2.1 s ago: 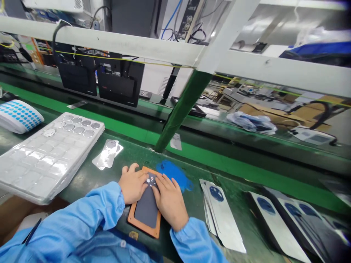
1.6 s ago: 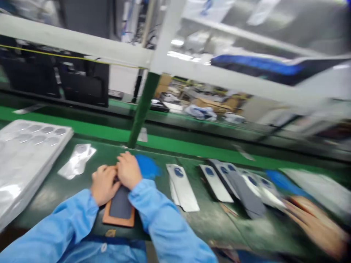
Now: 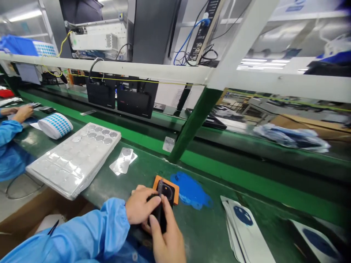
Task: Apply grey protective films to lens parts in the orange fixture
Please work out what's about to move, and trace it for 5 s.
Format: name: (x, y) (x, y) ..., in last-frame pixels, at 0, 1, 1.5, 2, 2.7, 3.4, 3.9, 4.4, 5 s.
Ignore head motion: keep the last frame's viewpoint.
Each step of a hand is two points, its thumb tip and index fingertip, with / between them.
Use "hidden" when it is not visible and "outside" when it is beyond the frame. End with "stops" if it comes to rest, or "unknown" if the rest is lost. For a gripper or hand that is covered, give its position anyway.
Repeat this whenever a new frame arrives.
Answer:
grey phone back cover: (252, 235) (252, 235) (252, 235) (252, 235) (252, 235) (252, 235) (252, 242) (267, 229) (161, 232)
blue liner film: (243, 216) (243, 216) (243, 216) (243, 216) (243, 216) (243, 216) (242, 215) (264, 209) (170, 210)
left hand: (158, 199)/(160, 195) (83, 134)/(81, 134) (79, 137)/(73, 137) unknown
right hand: (152, 217)/(163, 198) (174, 194)/(178, 194) unknown

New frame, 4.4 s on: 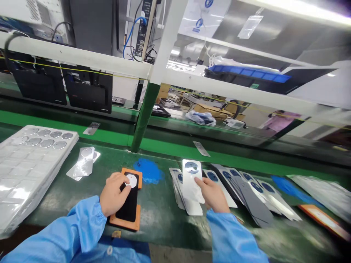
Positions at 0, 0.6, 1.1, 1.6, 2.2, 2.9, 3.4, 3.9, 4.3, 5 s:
grey phone back cover: (193, 180) (127, 219) (127, 224) (129, 222) (130, 223) (126, 221) (144, 212) (134, 192) stops
blue liner film: (191, 168) (133, 196) (133, 200) (134, 198) (135, 198) (148, 173) hidden hidden hidden hidden
left hand: (128, 186)/(129, 184) (127, 211)/(136, 198) (127, 214)/(137, 198) (129, 210)/(136, 195) (130, 211)/(137, 196) (125, 211)/(129, 194) (139, 204)/(143, 190) (113, 188)/(116, 182) (113, 188)/(117, 184) (114, 184)/(117, 180)
right hand: (194, 177)/(193, 183) (135, 207)/(133, 200) (137, 208)/(134, 211) (137, 209)/(137, 213) (137, 211)/(137, 214) (160, 165)/(158, 166) unknown

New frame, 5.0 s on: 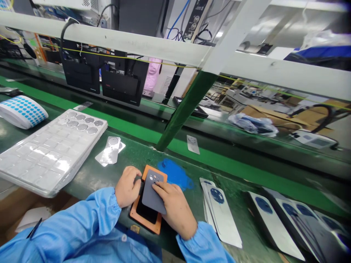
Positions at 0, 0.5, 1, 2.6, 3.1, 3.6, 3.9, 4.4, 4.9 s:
grey phone back cover: (155, 191) (154, 192) (150, 200) (112, 151) (109, 152) stops
round lens part: (92, 130) (92, 130) (92, 130) (92, 130) (92, 130) (93, 129) (110, 138) (155, 180) (153, 179)
left hand: (137, 179)/(141, 176) (145, 174)/(148, 171) (153, 180)/(152, 177) (110, 150)/(107, 139) (70, 123)/(71, 124) (92, 131)/(91, 127) (109, 135)/(109, 133) (138, 180)/(140, 178) (138, 179)/(140, 179)
right hand: (161, 201)/(152, 186) (158, 196)/(151, 183) (156, 189)/(153, 170) (144, 182)/(147, 175) unknown

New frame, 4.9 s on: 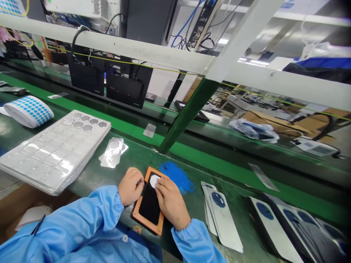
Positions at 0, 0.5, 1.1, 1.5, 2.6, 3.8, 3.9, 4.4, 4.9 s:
grey phone back cover: (224, 219) (225, 216) (241, 219) (172, 227) (156, 228) (155, 230) (155, 230) (157, 233) (156, 234)
blue liner film: (218, 199) (221, 199) (244, 204) (182, 205) (170, 211) (169, 211) (169, 211) (170, 214) (170, 215)
left hand: (142, 181)/(143, 181) (152, 189)/(158, 186) (155, 187)/(156, 186) (171, 216)/(175, 204) (156, 219)/(165, 212) (160, 223)/(166, 213) (159, 223)/(166, 213) (161, 225)/(167, 215) (161, 225)/(167, 215)
right hand: (158, 188)/(154, 185) (220, 206)/(243, 208) (243, 208)/(242, 209) (179, 213)/(195, 199) (167, 219)/(165, 217) (167, 220)/(165, 220) (168, 220)/(164, 220) (170, 224)/(167, 223) (169, 225)/(168, 225)

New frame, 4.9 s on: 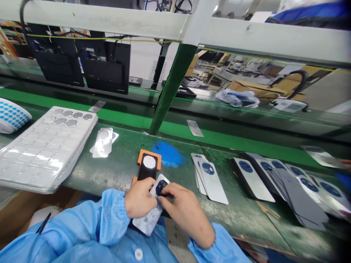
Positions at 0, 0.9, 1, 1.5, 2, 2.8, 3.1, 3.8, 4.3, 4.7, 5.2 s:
grey phone back cover: (152, 206) (154, 202) (152, 201) (146, 195) (166, 187) (148, 175) (148, 174) (145, 183) (147, 176) (125, 150) (100, 141)
round lens part: (71, 123) (71, 123) (71, 123) (71, 123) (71, 123) (71, 123) (71, 123) (71, 123) (71, 123) (71, 123) (83, 130)
blue liner film: (162, 187) (161, 183) (160, 182) (171, 158) hidden hidden hidden hidden hidden hidden hidden
left hand: (156, 198)/(161, 189) (153, 194)/(159, 185) (152, 193)/(158, 184) (142, 185)/(148, 172) unknown
right hand: (163, 197)/(162, 197) (160, 194)/(160, 200) (168, 188)/(167, 191) (176, 162)/(172, 156) (167, 182)/(161, 168) (154, 172)/(147, 166) (154, 171)/(147, 165) (142, 145)/(141, 140) (154, 167)/(158, 165) (125, 182)/(123, 164) (130, 168)/(131, 160)

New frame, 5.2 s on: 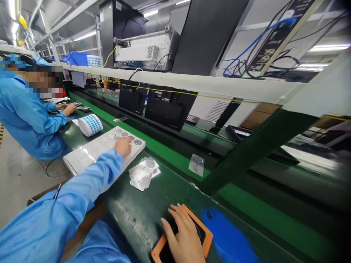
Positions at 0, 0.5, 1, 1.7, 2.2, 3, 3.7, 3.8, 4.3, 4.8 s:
round lens part: (132, 155) (144, 173) (166, 206) (187, 227) (198, 235) (195, 233) stops
blue liner film: outside outside outside outside outside (194, 242) (190, 252) (191, 255) (239, 256) hidden
right hand: (164, 221)/(168, 210) (166, 218)/(169, 209) (174, 215)/(174, 195) (185, 244)/(184, 228) outside outside/(200, 257) outside/(188, 257) outside/(188, 261) (243, 252)/(240, 249) unknown

